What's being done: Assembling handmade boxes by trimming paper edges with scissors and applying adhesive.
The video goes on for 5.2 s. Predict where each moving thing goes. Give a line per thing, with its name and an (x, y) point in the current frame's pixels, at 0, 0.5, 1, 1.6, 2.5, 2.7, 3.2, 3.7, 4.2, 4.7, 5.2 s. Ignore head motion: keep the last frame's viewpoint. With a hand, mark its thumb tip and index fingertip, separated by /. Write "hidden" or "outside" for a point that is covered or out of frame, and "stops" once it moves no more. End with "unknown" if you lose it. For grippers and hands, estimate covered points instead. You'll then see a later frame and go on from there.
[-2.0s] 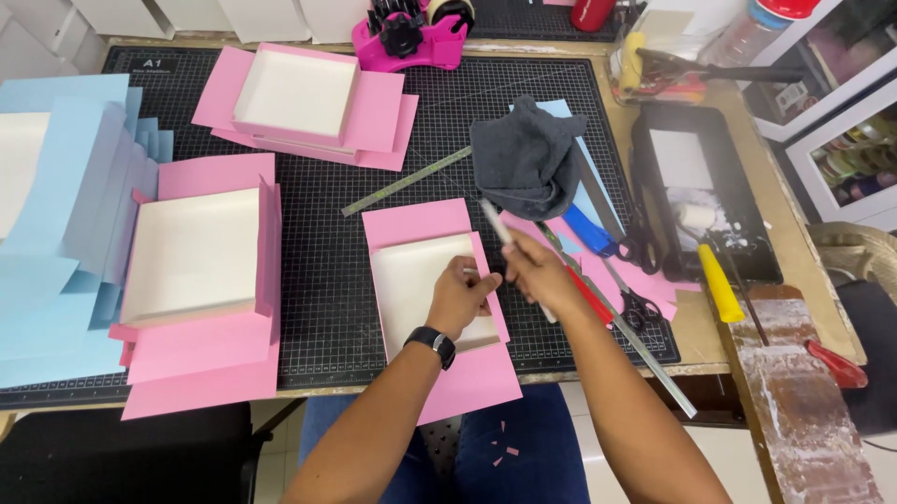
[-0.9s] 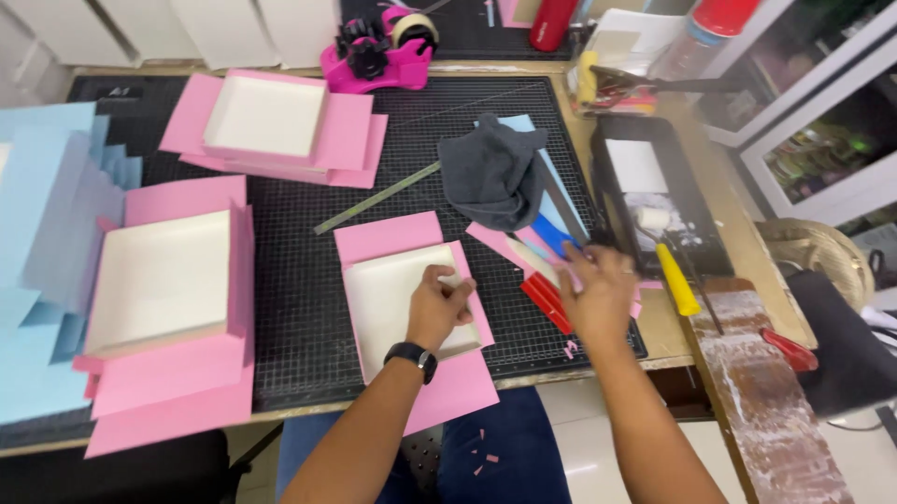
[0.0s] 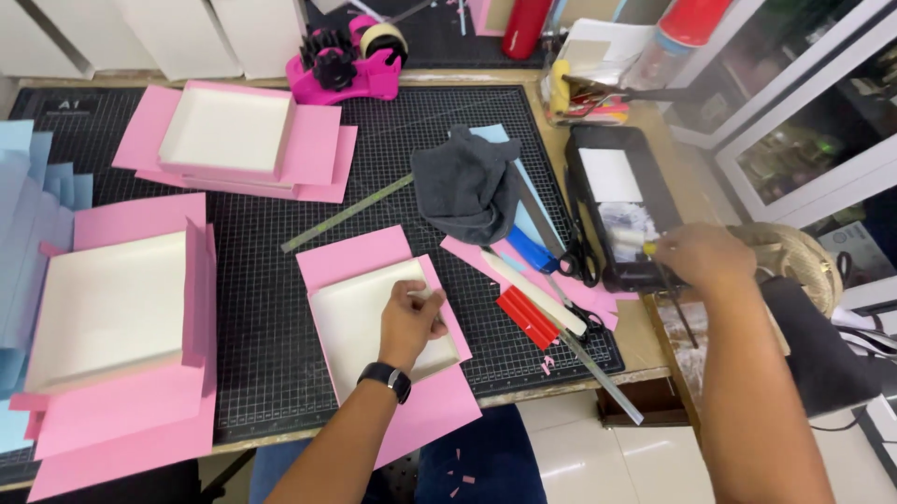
glue roller with yellow handle: (659, 251) (505, 326) (447, 299) (466, 308) (461, 280) (456, 313) (462, 321) (478, 334) (521, 378) (521, 362) (642, 281)
left hand: (440, 291)/(426, 289) (420, 256)/(416, 272) (417, 214)/(422, 226) (403, 208)/(409, 219) (403, 207)/(406, 212) (397, 208)/(409, 206) (397, 210)/(410, 211) (395, 212)/(410, 211) (397, 212)/(410, 209) (397, 210)/(409, 208) (385, 194)/(411, 188)
right hand: (659, 250)/(663, 257) (526, 356)/(515, 321) (457, 322)/(449, 295) (482, 322)/(468, 305) (472, 302)/(465, 278) (469, 338)/(462, 307) (469, 347)/(464, 312) (492, 360)/(482, 329) (541, 409)/(525, 372) (539, 398)/(529, 356) (649, 311)/(650, 275)

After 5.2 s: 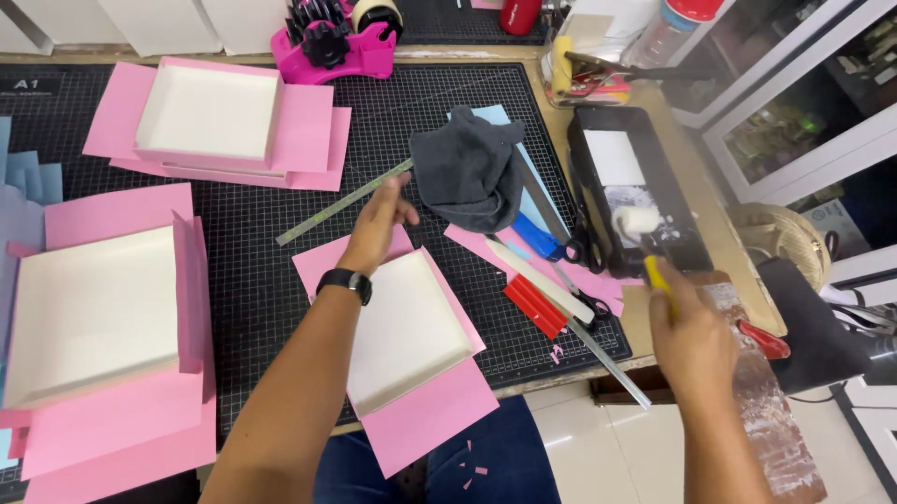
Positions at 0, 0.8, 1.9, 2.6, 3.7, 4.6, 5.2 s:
white box with pink paper flaps: (398, 336) (398, 336) (383, 326) (376, 316) (365, 299) stops
red plastic scraper: (535, 307) (526, 298) (454, 283) (524, 321) (545, 326) stops
dark gray cloth: (467, 171) (484, 178) (480, 187) stops
left hand: (388, 182)/(411, 174) (487, 226)/(489, 157) (455, 330)/(440, 313) (453, 339)/(440, 319) (431, 339)/(422, 341) (408, 349)/(399, 344) (388, 363)/(377, 356)
right hand: (660, 297)/(660, 261) (518, 310)/(536, 291) (457, 290)/(453, 261) (522, 328)/(527, 293) (453, 330)/(436, 333) (433, 329)/(425, 334) (393, 355)/(390, 353)

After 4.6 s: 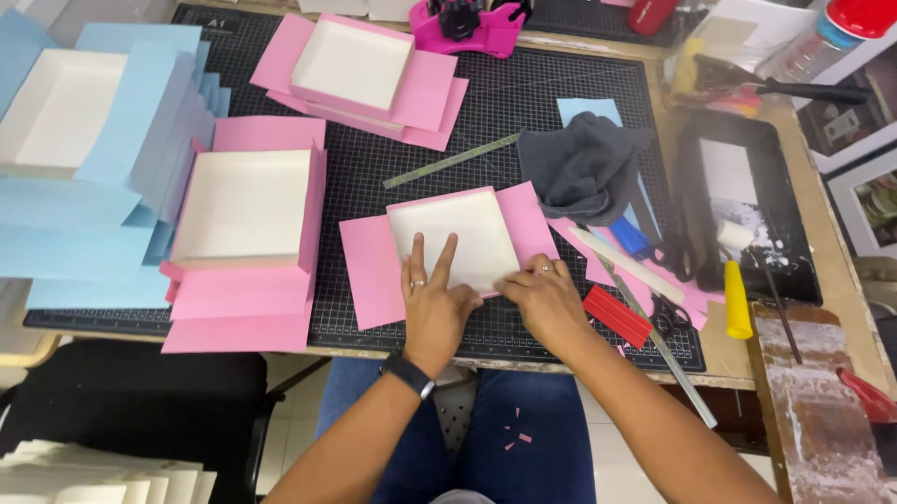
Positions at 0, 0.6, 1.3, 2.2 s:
left hand: (483, 300)/(476, 294) (462, 308)/(454, 299) (434, 315)/(422, 306) (427, 312)/(440, 270)
right hand: (509, 288)/(499, 293) (468, 302)/(465, 300) (445, 308)/(442, 303) (509, 289)/(516, 286)

